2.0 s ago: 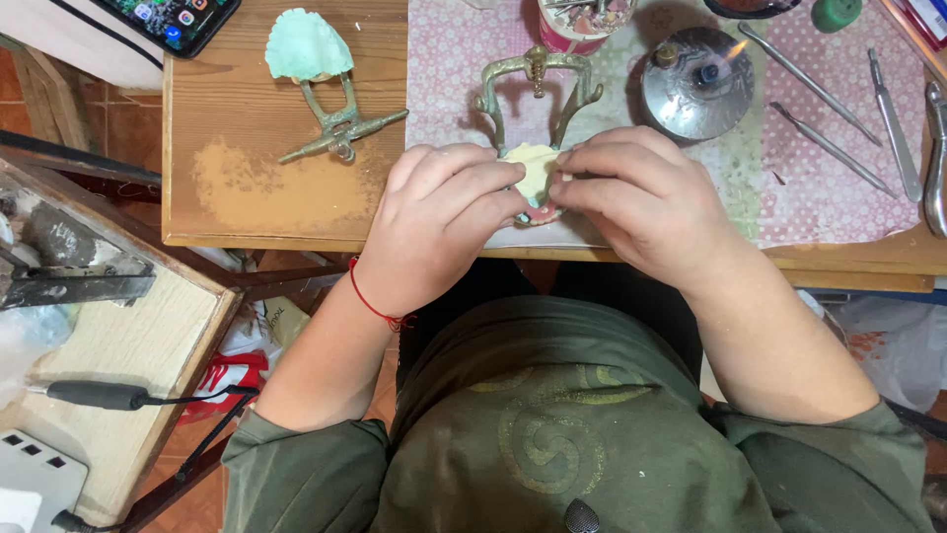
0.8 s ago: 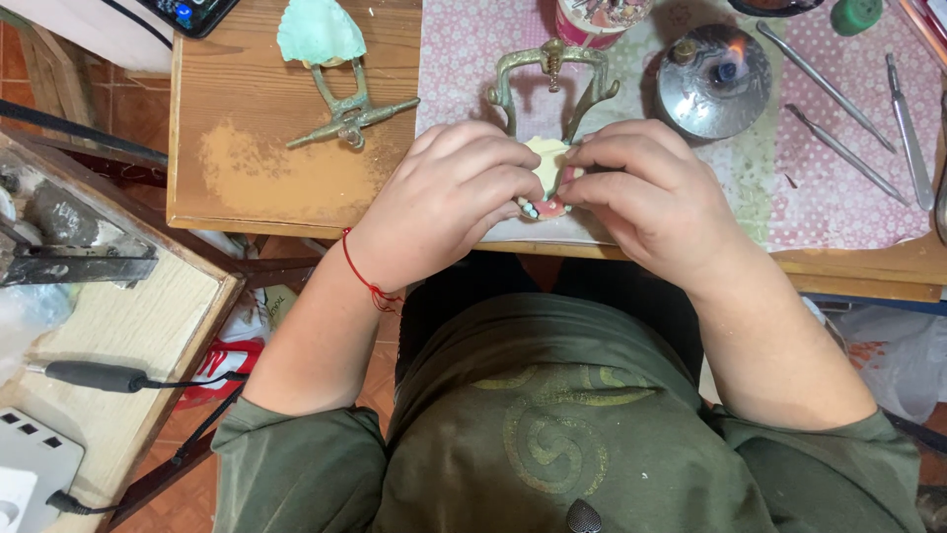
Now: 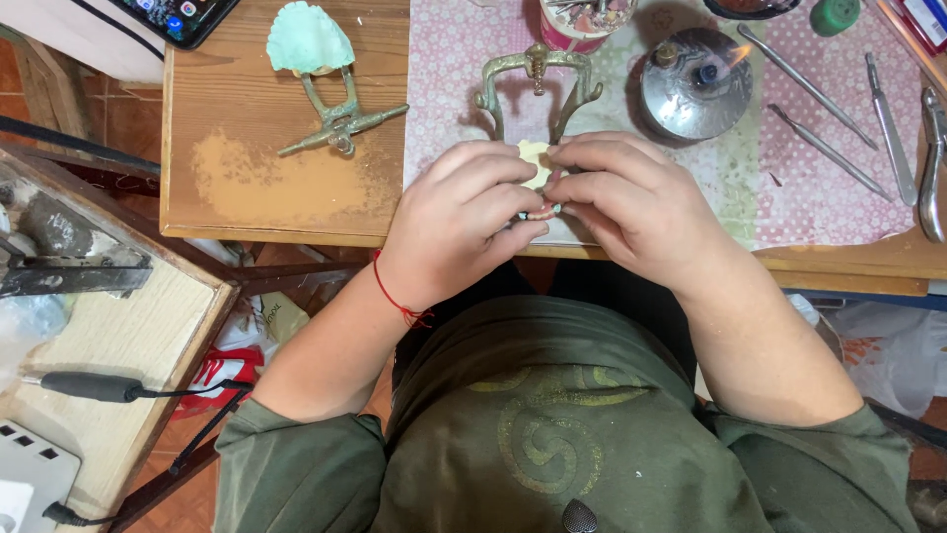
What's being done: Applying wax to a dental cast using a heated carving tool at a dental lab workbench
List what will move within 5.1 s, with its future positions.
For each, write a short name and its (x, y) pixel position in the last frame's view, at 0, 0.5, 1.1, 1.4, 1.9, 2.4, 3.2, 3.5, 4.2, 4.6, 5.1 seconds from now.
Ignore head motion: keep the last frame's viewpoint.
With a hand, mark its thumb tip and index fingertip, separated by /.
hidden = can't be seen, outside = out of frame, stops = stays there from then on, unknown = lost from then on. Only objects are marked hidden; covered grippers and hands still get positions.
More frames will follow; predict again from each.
dental cast on brass articulator: (534, 163) (533, 163) (533, 163) (535, 167) (526, 171) (526, 171) (556, 234) (558, 258) (561, 266) (559, 263) (551, 260)
left hand: (551, 217)/(536, 203) (544, 217)/(524, 209) (542, 221)/(518, 215) (544, 215)/(529, 211) (520, 233)/(493, 205) (517, 227)/(502, 197) (517, 286)/(446, 193) (534, 311)/(450, 244) (537, 318)/(462, 240) (535, 312)/(466, 237) (551, 313)/(481, 206)
right hand: (558, 201)/(548, 187) (552, 200)/(547, 190) (552, 210)/(547, 195) (552, 211)/(548, 194) (548, 242)/(554, 185) (544, 244)/(545, 191) (598, 290)/(625, 129) (617, 311)/(598, 138) (621, 316)/(597, 136) (625, 321)/(608, 130) (588, 317)/(690, 199)

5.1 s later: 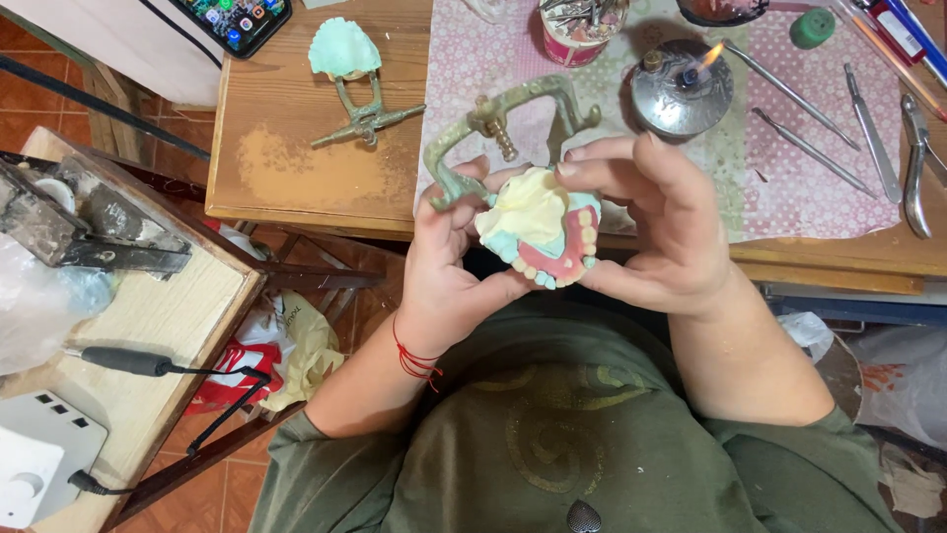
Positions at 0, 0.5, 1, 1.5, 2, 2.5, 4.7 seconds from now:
dental cast on brass articulator: (536, 216) (538, 225) (546, 243) (566, 268) (533, 222) (531, 164) (559, 139)
metal alcohol burner: (681, 87) (681, 87) (681, 87) (681, 87) (681, 87) (691, 76) (682, 54)
left hand: (541, 276)/(480, 176) (539, 275)/(479, 198) (540, 284)/(495, 219) (527, 281)/(517, 276) (555, 276)/(515, 150) (554, 232)/(492, 100) (565, 207)/(546, 80)
right hand: (571, 274)/(644, 147) (570, 270)/(661, 199) (579, 275)/(673, 225) (576, 278)/(670, 235) (580, 263)/(612, 163) (701, 132)/(750, 115) unknown

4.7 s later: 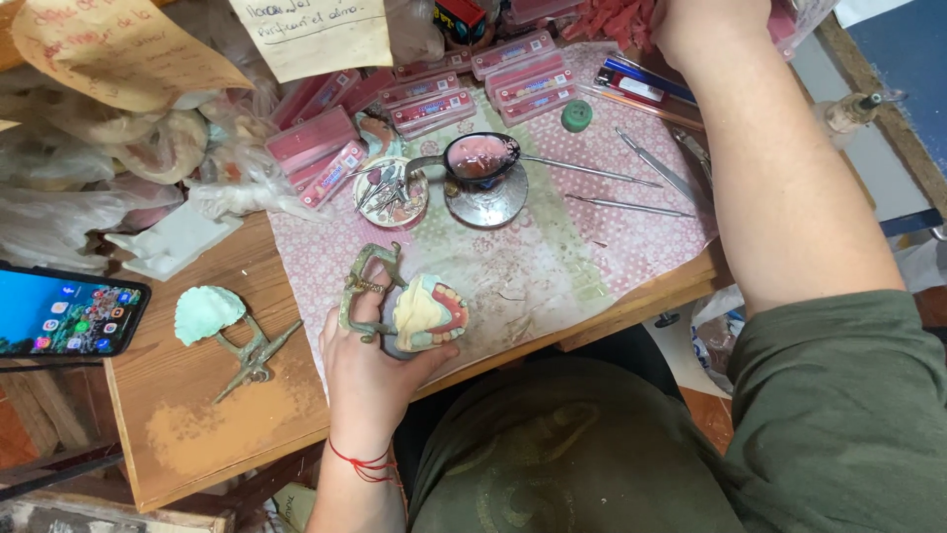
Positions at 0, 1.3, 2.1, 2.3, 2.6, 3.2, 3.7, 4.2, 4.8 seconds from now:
dental cast on brass articulator: (417, 308) (416, 311) (417, 308) (415, 308) (415, 311) (417, 310) (326, 333) (192, 412) outside
metal wax carving tool: (630, 206) (630, 206) (630, 206) (630, 206) (630, 206) (630, 206) (597, 197) (525, 296) (405, 374)
left hand: (455, 352)/(383, 268) (453, 353)/(383, 292) (454, 352)/(386, 294) (453, 353)/(385, 295) (455, 353)/(386, 290) (457, 353)/(387, 285) (376, 365)/(285, 315) (268, 419)/(110, 416) outside

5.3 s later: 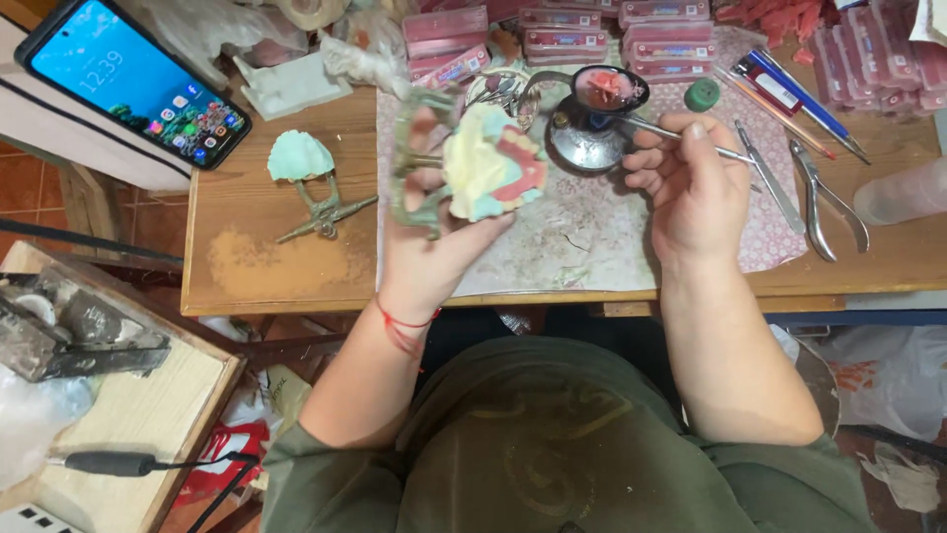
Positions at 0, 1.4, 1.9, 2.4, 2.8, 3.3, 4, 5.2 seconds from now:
dental cast on brass articulator: (481, 163) (497, 194) (494, 215) (504, 203) (507, 192) (509, 182) stops
metal wax carving tool: (687, 141) (688, 136) (691, 142) (695, 159) (696, 139) (687, 139) (685, 131) (698, 116)
left hand: (507, 218)/(438, 121) (478, 237)/(502, 149) (467, 265)/(520, 164) (485, 258)/(499, 152) (510, 250)/(482, 144) (521, 235)/(475, 145) (524, 249)/(471, 147) (519, 230)/(468, 146)
right hand: (689, 127)/(668, 125) (706, 139)/(677, 131) (707, 143)/(677, 139) (710, 147)/(681, 157) (696, 134)/(669, 125) (697, 133)/(665, 122) (702, 132)/(676, 124) (709, 111)/(687, 118)

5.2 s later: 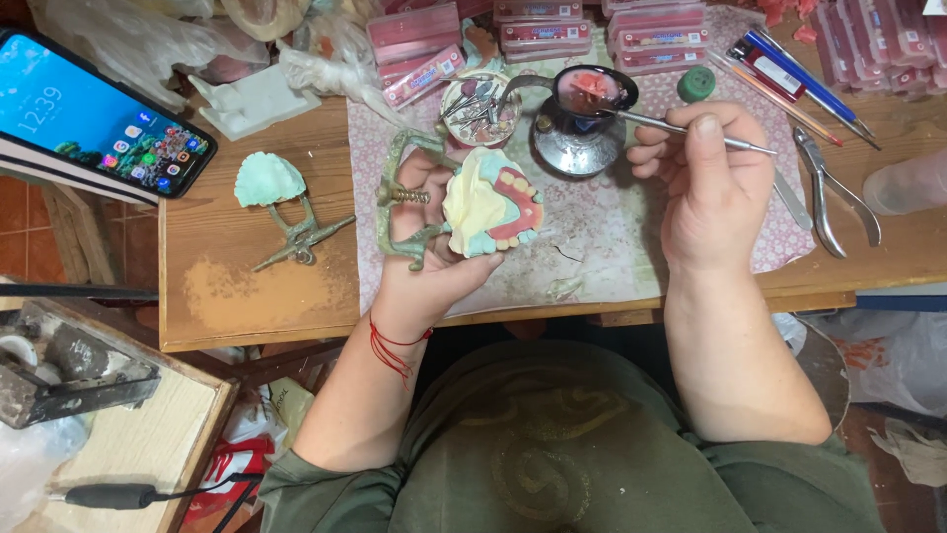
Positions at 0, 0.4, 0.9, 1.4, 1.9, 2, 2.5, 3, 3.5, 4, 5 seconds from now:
metal wax carving tool: (690, 132) (699, 150) (639, 219) (660, 243) (695, 118) (693, 118) (703, 111) (697, 117) (648, 225) (646, 277) (596, 243)
left hand: (502, 253)/(442, 166) (518, 244)/(465, 173) (506, 256)/(460, 215) (505, 257)/(458, 160) (502, 253)/(460, 163) (504, 249)/(461, 160) (497, 254)/(453, 179) (499, 253)/(453, 169) (498, 254)/(459, 188) (505, 251)/(466, 195) (501, 255)/(458, 187)
right hand: (703, 117)/(679, 122) (736, 130)/(695, 144) (650, 206)/(630, 206) (667, 234)/(663, 214) (716, 101)/(688, 106) (715, 103)/(687, 106) (727, 102)/(695, 96) (720, 100)/(688, 103) (666, 207)/(637, 213) (648, 268)/(625, 268) (577, 308)/(590, 282)

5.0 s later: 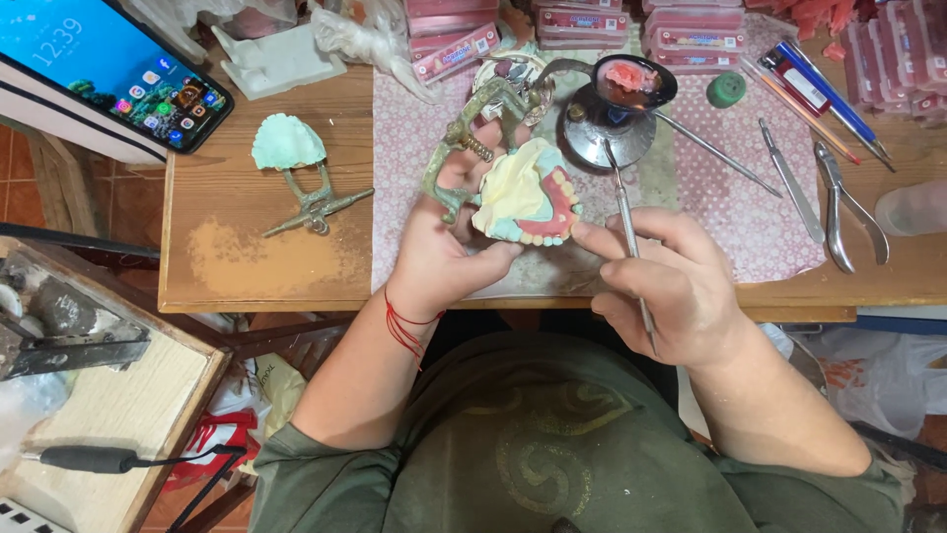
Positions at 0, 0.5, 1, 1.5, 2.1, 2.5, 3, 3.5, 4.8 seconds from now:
metal wax carving tool: (629, 237) (738, 130) (740, 129) (654, 237) (638, 266) (745, 119) (729, 118) (645, 225) (731, 121)
left hand: (528, 243)/(494, 169) (516, 247)/(466, 144) (532, 242)/(479, 150) (518, 246)/(474, 159) (520, 243)/(473, 165) (514, 240)/(461, 163) (523, 228)/(458, 168) (518, 229)/(470, 179) (512, 220)/(458, 174)
right hand: (603, 300)/(619, 275) (764, 128)/(734, 116) (747, 124)/(737, 118) (667, 240)/(652, 227) (645, 277)/(636, 256) (761, 115)/(746, 113) (751, 109)/(731, 110) (670, 226)/(649, 221) (749, 111)/(728, 111)

